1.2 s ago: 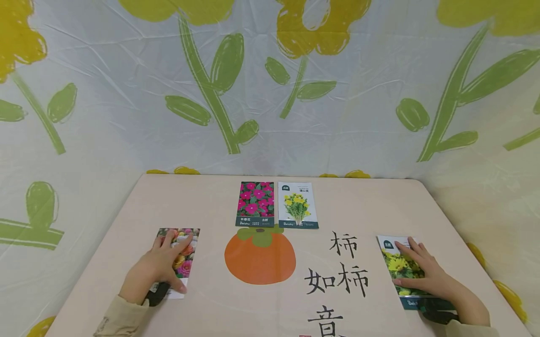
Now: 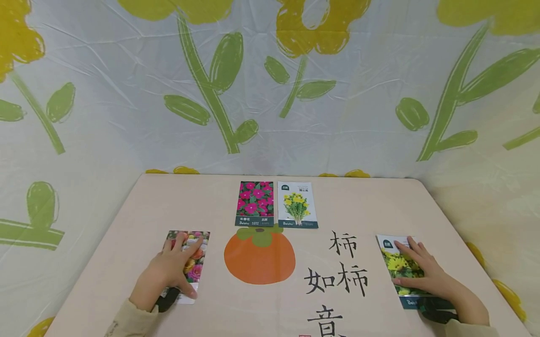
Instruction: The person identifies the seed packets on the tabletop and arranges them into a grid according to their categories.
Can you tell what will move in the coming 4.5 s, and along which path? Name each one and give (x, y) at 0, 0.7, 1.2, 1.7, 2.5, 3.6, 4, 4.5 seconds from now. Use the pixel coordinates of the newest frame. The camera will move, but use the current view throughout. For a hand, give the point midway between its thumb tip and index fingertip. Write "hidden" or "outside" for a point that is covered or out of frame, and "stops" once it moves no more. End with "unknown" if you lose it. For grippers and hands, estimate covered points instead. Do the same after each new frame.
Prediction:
multicolored flower seed packet: hidden hidden (191, 267) (198, 268) (199, 267) (205, 268) (210, 268) (216, 268)

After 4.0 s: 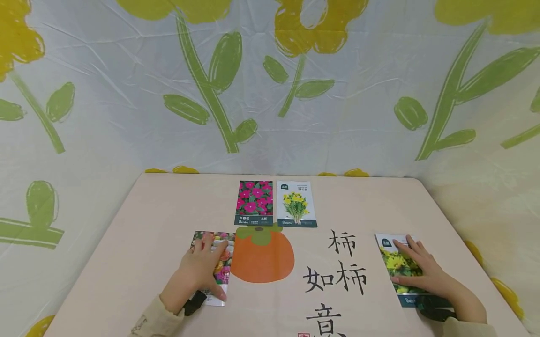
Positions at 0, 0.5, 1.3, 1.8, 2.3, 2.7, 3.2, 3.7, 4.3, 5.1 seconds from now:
multicolored flower seed packet: (209, 267) (215, 267) (225, 266) (233, 266) (238, 265) (242, 264) (246, 264) stops

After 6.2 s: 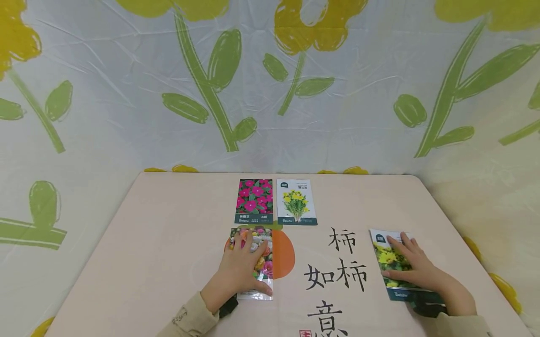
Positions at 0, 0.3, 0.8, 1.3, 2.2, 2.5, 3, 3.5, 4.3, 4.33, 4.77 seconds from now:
sunflower seed packet: (399, 264) (395, 264) (387, 265) (382, 265) (376, 264) (370, 265) (363, 264) (356, 265) (347, 266) (346, 266) hidden
right hand: (396, 255) (391, 255) (384, 256) (377, 256) (370, 256) (366, 256) (358, 257) (351, 257) (342, 257) unknown

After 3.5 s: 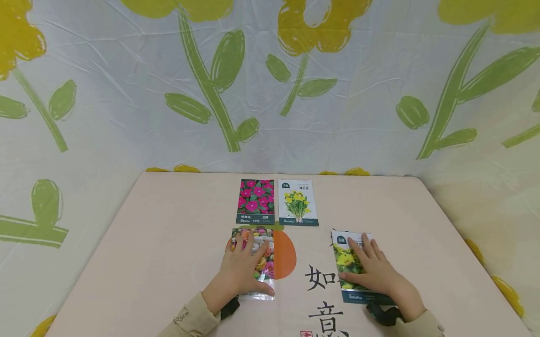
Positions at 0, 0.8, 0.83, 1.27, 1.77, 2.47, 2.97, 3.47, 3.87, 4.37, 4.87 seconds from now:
sunflower seed packet: (358, 266) (348, 267) (347, 267) hidden hidden (326, 265) (321, 265) (317, 264) (314, 263) (309, 262) (307, 262)

